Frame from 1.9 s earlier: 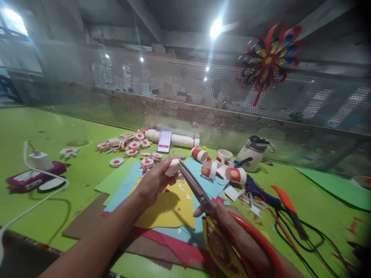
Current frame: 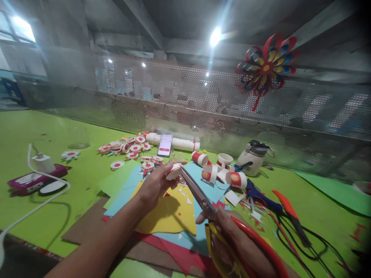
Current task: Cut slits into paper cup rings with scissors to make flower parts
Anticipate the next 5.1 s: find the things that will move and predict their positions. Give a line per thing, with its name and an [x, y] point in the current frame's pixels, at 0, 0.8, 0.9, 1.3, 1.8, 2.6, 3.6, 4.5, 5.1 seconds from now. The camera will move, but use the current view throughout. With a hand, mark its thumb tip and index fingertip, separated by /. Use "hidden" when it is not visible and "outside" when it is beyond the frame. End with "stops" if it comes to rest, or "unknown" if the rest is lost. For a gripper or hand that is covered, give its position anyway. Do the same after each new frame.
left hand: [173, 163]/[185, 163] [170, 161]/[181, 160] [170, 161]/[181, 159] [173, 162]/[182, 158] [175, 163]/[183, 160] [175, 163]/[184, 161] [177, 172]/[185, 162] [181, 180]/[180, 158] [182, 182]/[182, 159]
right hand: [217, 209]/[199, 222] [221, 237]/[204, 225] [219, 227]/[201, 223] [201, 219]/[196, 224] [199, 225]/[197, 231] [200, 224]/[196, 227] [202, 224]/[201, 227] [203, 223]/[201, 223] [203, 228]/[200, 217]

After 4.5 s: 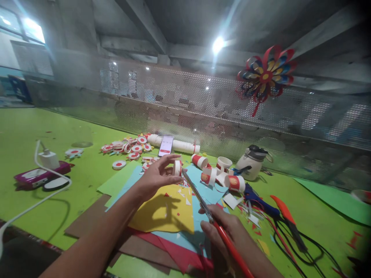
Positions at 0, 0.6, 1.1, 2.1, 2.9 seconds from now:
right hand: [202, 222]/[200, 222] [201, 227]/[199, 216] [201, 225]/[200, 215] [200, 224]/[201, 211] [199, 224]/[199, 213]

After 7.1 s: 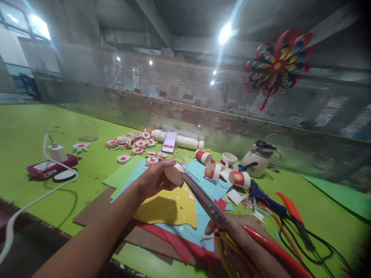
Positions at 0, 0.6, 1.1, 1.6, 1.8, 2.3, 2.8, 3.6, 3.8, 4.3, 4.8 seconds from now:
large scissors with red and yellow handles: [220, 220] [215, 216] [217, 214] [218, 215] [217, 209] stops
red and white paper cup ring: [175, 174] [175, 165] [179, 164] [183, 162] [183, 161] [181, 161] [183, 162] [187, 165] stops
left hand: [177, 160]/[182, 175] [174, 156]/[184, 162] [176, 163]/[186, 154] [187, 173]/[187, 154] [187, 172]/[187, 152] [185, 170]/[184, 150] [186, 172]/[184, 151] [190, 175]/[188, 154] stops
right hand: [226, 217]/[211, 235] [218, 220]/[206, 226] [223, 211]/[204, 224] [206, 221]/[204, 208] [208, 220]/[211, 199] [208, 217]/[214, 197] [209, 220]/[214, 199] [222, 219]/[218, 195] [222, 221]/[217, 196] stops

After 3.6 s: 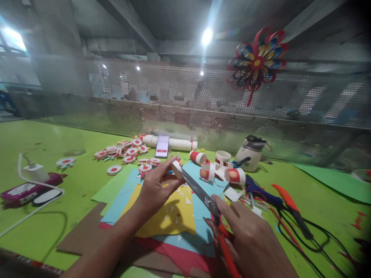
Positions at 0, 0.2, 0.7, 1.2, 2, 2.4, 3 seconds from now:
right hand: [219, 222]/[213, 197] [220, 224]/[212, 198] [222, 225]/[211, 201] [223, 224]/[211, 199] [222, 226]/[211, 200] [222, 225]/[212, 201] [222, 230]/[211, 203]

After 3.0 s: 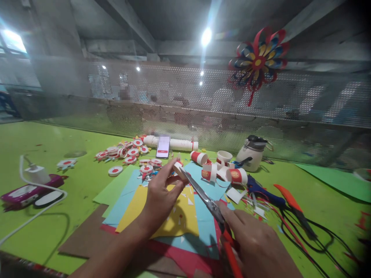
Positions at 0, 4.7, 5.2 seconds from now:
large scissors with red and yellow handles: [219, 217] [222, 235] [222, 236]
red and white paper cup ring: [180, 171] [167, 188] [166, 190]
left hand: [183, 180]/[179, 159] [169, 169]/[177, 187] [170, 172]/[176, 191]
right hand: [226, 231]/[215, 205] [227, 232]/[211, 249] unknown

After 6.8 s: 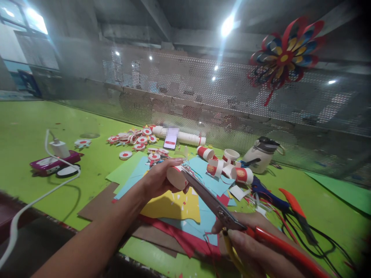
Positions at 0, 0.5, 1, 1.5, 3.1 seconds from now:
large scissors with red and yellow handles: [230, 222] [227, 220] [225, 218] [223, 216] [222, 215]
red and white paper cup ring: [177, 178] [178, 177] [181, 163] [183, 159] [184, 160]
left hand: [183, 160]/[186, 179] [184, 159]/[187, 178] [180, 152]/[192, 162] [180, 152]/[194, 154] [182, 152]/[194, 154]

